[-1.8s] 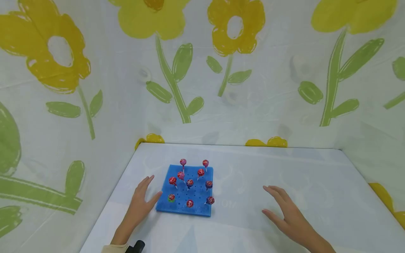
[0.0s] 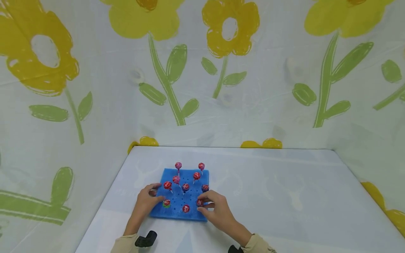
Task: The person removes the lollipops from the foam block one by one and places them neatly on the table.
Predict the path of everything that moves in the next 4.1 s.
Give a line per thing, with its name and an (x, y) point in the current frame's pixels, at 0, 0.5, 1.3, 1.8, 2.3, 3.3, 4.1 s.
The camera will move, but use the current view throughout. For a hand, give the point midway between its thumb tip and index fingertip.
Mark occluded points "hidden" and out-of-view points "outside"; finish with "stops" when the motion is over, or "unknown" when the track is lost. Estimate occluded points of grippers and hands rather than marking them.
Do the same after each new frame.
purple lollipop: (200, 203) (203, 199) (217, 181) (222, 171) (225, 164) (224, 162) (223, 161)
right hand: (196, 205) (200, 200) (214, 182) (219, 172) (221, 164) (221, 156) (220, 161)

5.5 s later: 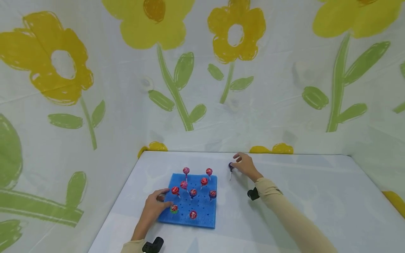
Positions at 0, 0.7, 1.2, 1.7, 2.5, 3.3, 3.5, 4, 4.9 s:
purple lollipop: (213, 194) (213, 194) (213, 194) (213, 194) (213, 194) (208, 196) (208, 195) (209, 191) (218, 180)
right hand: (232, 162) (231, 163) (227, 168) (222, 177) (212, 196) (205, 198) (205, 197) (206, 192) (215, 181)

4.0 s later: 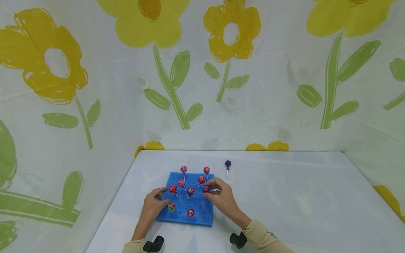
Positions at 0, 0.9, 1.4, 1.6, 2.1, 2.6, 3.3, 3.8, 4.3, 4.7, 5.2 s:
purple lollipop: (206, 189) (215, 178) (224, 170) (227, 168) (234, 163) (238, 159) (239, 159) (240, 160) (240, 162) stops
right hand: (203, 190) (212, 179) (222, 170) (224, 168) (231, 162) (236, 159) (236, 158) (238, 160) stops

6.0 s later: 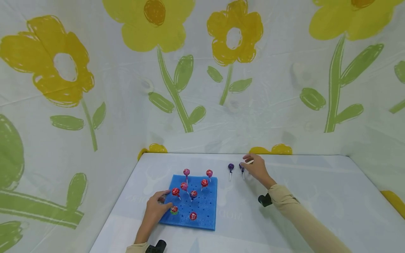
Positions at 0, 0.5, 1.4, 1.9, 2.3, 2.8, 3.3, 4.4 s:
pink lollipop: (209, 173) (209, 173) (209, 173) (209, 173) (210, 173) (209, 172) (210, 171) (222, 162)
right hand: (242, 162) (235, 163) (221, 168) (212, 173) (207, 174) (206, 174) (207, 173) (219, 162)

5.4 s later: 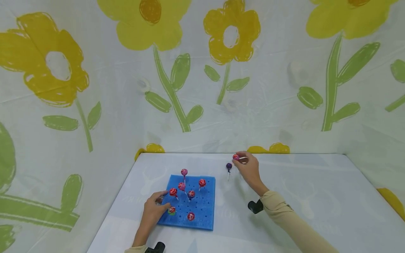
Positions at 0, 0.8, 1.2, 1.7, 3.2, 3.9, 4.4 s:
pink lollipop: (236, 157) (245, 157) (248, 158) (251, 159) (252, 165) stops
right hand: (233, 157) (243, 157) (245, 156) (249, 159) (250, 166) (251, 167) (251, 163)

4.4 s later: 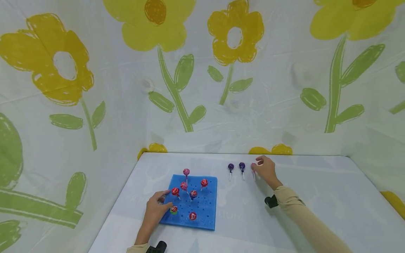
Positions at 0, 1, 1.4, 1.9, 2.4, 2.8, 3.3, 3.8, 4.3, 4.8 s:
right hand: (253, 163) (238, 164) (231, 168) (223, 173) (212, 179) (203, 182) (197, 184) (195, 184) (195, 181) (198, 176)

